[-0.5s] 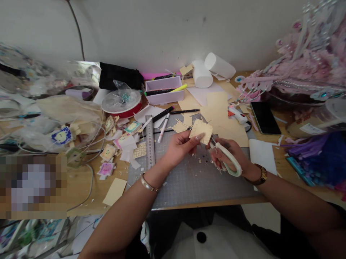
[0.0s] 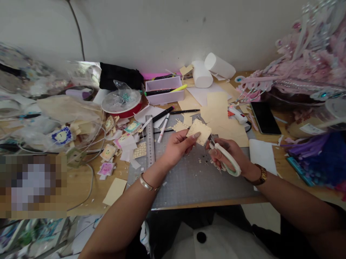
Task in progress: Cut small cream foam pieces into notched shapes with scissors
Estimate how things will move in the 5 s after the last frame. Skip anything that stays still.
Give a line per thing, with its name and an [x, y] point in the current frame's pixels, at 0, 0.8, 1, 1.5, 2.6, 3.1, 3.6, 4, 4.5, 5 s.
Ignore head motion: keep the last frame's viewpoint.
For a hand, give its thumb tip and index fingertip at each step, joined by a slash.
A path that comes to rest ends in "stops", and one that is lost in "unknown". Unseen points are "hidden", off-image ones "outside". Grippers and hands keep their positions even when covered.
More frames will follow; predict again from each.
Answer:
small notched cream foam piece: [200, 132] [197, 134] [194, 133] [190, 130] [187, 131] [199, 132] [203, 133] [204, 133] [204, 133] [199, 132]
left hand: [201, 134]/[192, 147] [198, 135]/[185, 146] [192, 129]/[183, 142] [187, 121]/[185, 134] [185, 119]/[179, 135] [198, 132]/[187, 146] [206, 137]/[197, 151] [209, 137]/[201, 153] [206, 134]/[201, 150] [195, 126]/[190, 143]

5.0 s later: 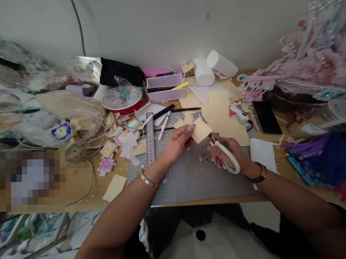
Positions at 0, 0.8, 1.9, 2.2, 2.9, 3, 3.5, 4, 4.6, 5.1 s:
small notched cream foam piece: [201, 130] [193, 130] [191, 134] [191, 133] [203, 133] [205, 133] [208, 133] [206, 133] [201, 135] [196, 134]
left hand: [196, 124]/[191, 141] [192, 123]/[188, 132] [192, 121]/[186, 135] [191, 120]/[185, 134] [201, 130]/[191, 145] [203, 133]/[195, 147] [208, 134]/[201, 151] [204, 132]/[197, 147] [200, 130]/[189, 144] [196, 126]/[187, 138]
right hand: [205, 151]/[209, 149] [206, 148]/[207, 148] [206, 152]/[209, 153] [205, 152]/[209, 153] [212, 148]/[210, 147] [212, 149]/[212, 149] [209, 148]/[209, 150] stops

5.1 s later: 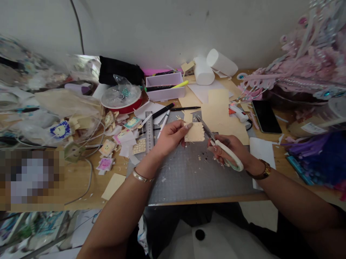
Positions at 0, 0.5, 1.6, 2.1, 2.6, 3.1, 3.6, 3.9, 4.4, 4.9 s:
white-handled scissors: [217, 143] [216, 143] [226, 128] [222, 137] [218, 138] [219, 138] [219, 138] [220, 138] [218, 140] [216, 142]
small notched cream foam piece: [195, 132] [193, 129] [193, 125] [194, 124] stops
left hand: [195, 125]/[186, 136] [192, 121]/[186, 126] [194, 128]/[189, 127] [198, 129]/[185, 126] [197, 125]/[190, 130] [200, 126]/[192, 132] [201, 127]/[193, 132] [200, 126]/[192, 132] [195, 124]/[189, 130] [193, 122]/[187, 128]
right hand: [207, 148]/[209, 148] [206, 150]/[209, 149] [220, 133]/[215, 129] [213, 144]/[211, 139] [212, 141]/[212, 146] [213, 140]/[212, 145] [214, 139]/[213, 145] [212, 142]/[212, 146] [210, 144]/[209, 147] [208, 147]/[209, 149]

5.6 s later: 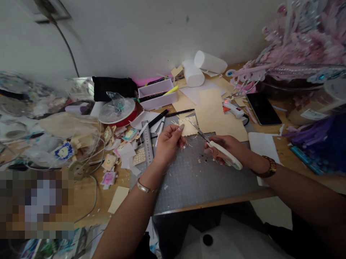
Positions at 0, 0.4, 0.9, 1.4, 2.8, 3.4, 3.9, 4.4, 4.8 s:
left hand: [185, 126]/[181, 132] [184, 125]/[181, 132] [184, 125]/[181, 131] [192, 133]/[185, 139] [191, 134]/[184, 140] [185, 129]/[179, 135] stops

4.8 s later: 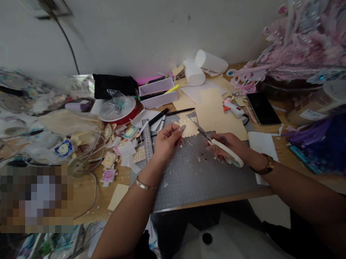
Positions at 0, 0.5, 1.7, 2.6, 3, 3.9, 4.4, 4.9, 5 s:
left hand: [186, 127]/[181, 134] [186, 126]/[181, 134] [197, 136]/[190, 141] [191, 132]/[185, 139] [187, 128]/[181, 135] [178, 123]/[174, 132] [185, 125]/[181, 135] [193, 134]/[186, 142] [194, 135]/[188, 143]

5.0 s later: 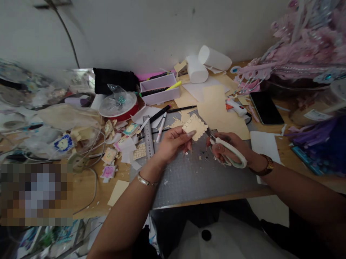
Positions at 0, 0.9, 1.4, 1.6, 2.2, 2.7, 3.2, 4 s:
white-handled scissors: [218, 140] [217, 141] [219, 134] [228, 126] [227, 128] [222, 132] [216, 139] [216, 138]
small notched cream foam piece: [195, 127] [197, 127] [195, 125] [194, 125] [204, 139] [185, 121] [193, 127] [194, 128]
left hand: [197, 133]/[190, 141] [199, 134]/[194, 142] [194, 129]/[189, 139] [193, 129]/[189, 137] [204, 140]/[197, 148] [185, 120]/[182, 130] [193, 125]/[188, 134] [194, 127]/[189, 137]
right hand: [210, 146]/[209, 146] [206, 149]/[209, 148] [210, 137]/[209, 139] [218, 130]/[216, 127] [212, 135]/[216, 129] [211, 137]/[210, 135] [206, 146]/[206, 145] [205, 146]/[207, 144]

